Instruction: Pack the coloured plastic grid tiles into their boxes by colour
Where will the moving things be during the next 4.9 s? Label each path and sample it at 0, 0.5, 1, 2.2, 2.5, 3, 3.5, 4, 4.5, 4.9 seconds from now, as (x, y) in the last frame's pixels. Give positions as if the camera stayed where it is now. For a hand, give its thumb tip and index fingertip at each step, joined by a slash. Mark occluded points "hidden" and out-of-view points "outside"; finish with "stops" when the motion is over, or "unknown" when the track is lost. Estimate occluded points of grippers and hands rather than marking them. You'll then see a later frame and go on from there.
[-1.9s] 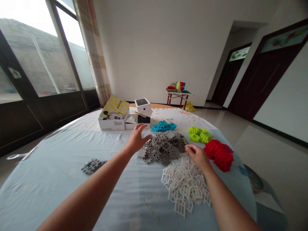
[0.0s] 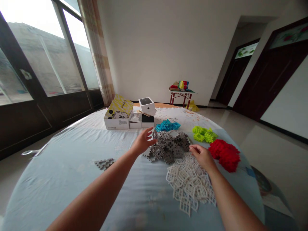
grey grid tile: (109, 164) (109, 164) (109, 164) (109, 164) (113, 166) (129, 150) (171, 126) hidden hidden hidden
left hand: (157, 140)/(154, 129) (123, 146)/(124, 143) (101, 169)/(106, 161) (133, 147)/(132, 141) (116, 169)/(116, 157) (126, 156)/(127, 150) (167, 129)/(166, 125) (144, 140)/(143, 138) (145, 161)/(148, 163) (146, 163)/(149, 166)
right hand: (191, 148)/(189, 148) (191, 149)/(189, 148) (191, 150)/(190, 149) (193, 147)/(191, 147) (192, 148)/(190, 148) (193, 148)/(191, 147) (193, 146)/(191, 146) (195, 145)/(193, 145) (195, 147)/(193, 147) (197, 147)/(196, 147)

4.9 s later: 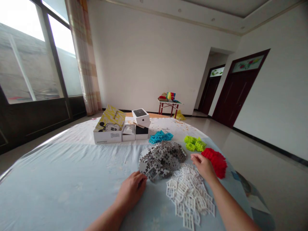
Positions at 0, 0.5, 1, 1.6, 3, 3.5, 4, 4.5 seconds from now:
white phone box lid: (141, 117) (141, 117) (141, 117) (141, 117) (138, 116) (140, 117) (132, 154) (119, 159)
right hand: (193, 157)/(191, 156) (191, 158)/(190, 157) (201, 155)/(200, 154) (192, 156)/(187, 154) (135, 121)/(143, 113) (154, 113)/(149, 119) (155, 140)/(146, 152) (150, 147)/(146, 154)

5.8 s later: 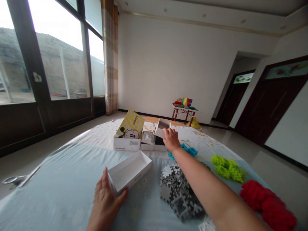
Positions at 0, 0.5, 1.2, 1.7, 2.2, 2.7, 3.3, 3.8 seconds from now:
white phone box lid: (129, 172) (120, 178) (111, 179) (120, 179) stops
white phone box base: (163, 128) (133, 156) (128, 161) stops
shallow black box: (160, 141) (160, 141) (161, 137) (167, 139) (176, 213) outside outside outside
flat white cardboard insert: hidden (162, 133) (159, 134) (164, 135) (182, 214) outside outside (189, 197)
left hand: (124, 184)/(105, 169) (129, 182)/(104, 168) (125, 180)/(99, 169) (129, 183)/(105, 166) (121, 188)/(107, 168) (133, 194)/(134, 187) (138, 196)/(141, 190) (141, 192)/(141, 182)
right hand: (165, 138)/(163, 130) (137, 175)/(131, 165) (164, 143)/(163, 137) (171, 146)/(167, 138) outside/(194, 213) outside outside (219, 188)/(210, 187)

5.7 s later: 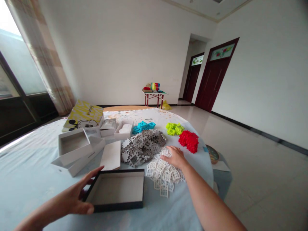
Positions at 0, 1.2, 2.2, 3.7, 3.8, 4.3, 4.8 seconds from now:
bunch of white grid tiles: (167, 154) (163, 159) (168, 155) (166, 143) (162, 141) (137, 177) (139, 177)
right hand: (162, 156)/(166, 147) (160, 160)/(162, 153) (165, 155)/(165, 153) (162, 146)/(162, 144) (157, 144)/(158, 143) (131, 169)/(132, 160) (165, 145)/(161, 145)

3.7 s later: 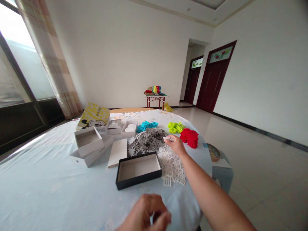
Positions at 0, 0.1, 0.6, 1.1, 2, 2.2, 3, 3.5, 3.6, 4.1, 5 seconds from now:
bunch of white grid tiles: (168, 139) (164, 137) (143, 167) (145, 167) (145, 167) (145, 167) (145, 167) (145, 167) (145, 167) hidden hidden
bunch of white grid tiles: hidden hidden hidden hidden (163, 150) (164, 148) (164, 148) (165, 142) (162, 140) (140, 169) hidden
left hand: (163, 199)/(162, 214) (149, 178)/(150, 190) (98, 159)/(105, 161) (103, 162)/(109, 163) (103, 161)/(109, 163) (104, 160)/(109, 163) (107, 161)/(111, 163) (111, 159)/(115, 161) (111, 159)/(114, 161) (121, 162)/(120, 157) (135, 163)/(129, 150)
right hand: (165, 140)/(165, 139) (160, 139)/(161, 138) (139, 157)/(139, 150) (167, 139)/(164, 140) (163, 150)/(164, 147) (162, 149)/(164, 144) (164, 152)/(162, 145) (164, 144)/(162, 138) (161, 144)/(159, 137) (163, 142)/(161, 139) (171, 147)/(169, 146)

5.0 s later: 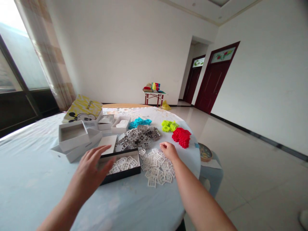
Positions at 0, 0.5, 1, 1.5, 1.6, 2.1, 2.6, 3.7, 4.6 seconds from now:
bunch of white grid tiles: hidden (155, 162) (153, 158) (145, 150) (136, 148) (129, 161) hidden hidden hidden
bunch of white grid tiles: hidden hidden hidden hidden hidden hidden (154, 164) (135, 145) hidden
left hand: (117, 161)/(113, 148) (167, 180)/(161, 161) (156, 167)/(159, 165) (144, 151)/(149, 151) (136, 149)/(140, 149) (136, 156)/(136, 149) (164, 181)/(159, 159) (133, 150)/(140, 141) (91, 152)/(93, 154)
right hand: (161, 146)/(159, 145) (161, 146)/(159, 146) (161, 147)/(159, 147) (161, 147)/(159, 147) (161, 147)/(159, 147) (161, 147)/(159, 147) (161, 147)/(159, 147) (161, 147)/(159, 147) (153, 155)/(156, 148)

